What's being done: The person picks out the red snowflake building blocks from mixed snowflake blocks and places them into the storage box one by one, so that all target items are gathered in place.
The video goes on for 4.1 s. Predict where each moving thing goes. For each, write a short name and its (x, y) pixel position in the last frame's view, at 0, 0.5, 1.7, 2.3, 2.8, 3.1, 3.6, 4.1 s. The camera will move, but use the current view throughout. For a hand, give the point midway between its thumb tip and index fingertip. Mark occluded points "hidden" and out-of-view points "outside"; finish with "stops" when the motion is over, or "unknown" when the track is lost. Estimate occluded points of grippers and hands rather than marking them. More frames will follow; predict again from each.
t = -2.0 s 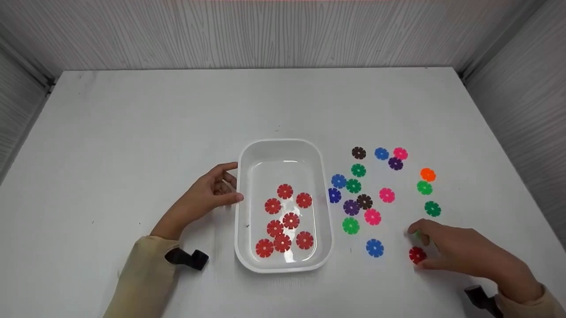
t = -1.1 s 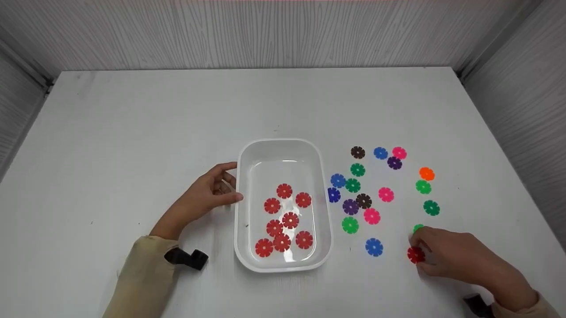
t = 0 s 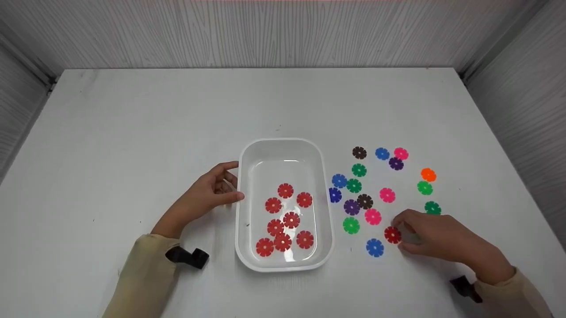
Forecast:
red snowflake block: (393, 235) (391, 235) (388, 228) (388, 229) (388, 218) (381, 209) (361, 191) (328, 167)
right hand: (393, 233) (392, 235) (387, 228) (386, 228) (387, 217) (379, 207) (358, 190) (326, 167)

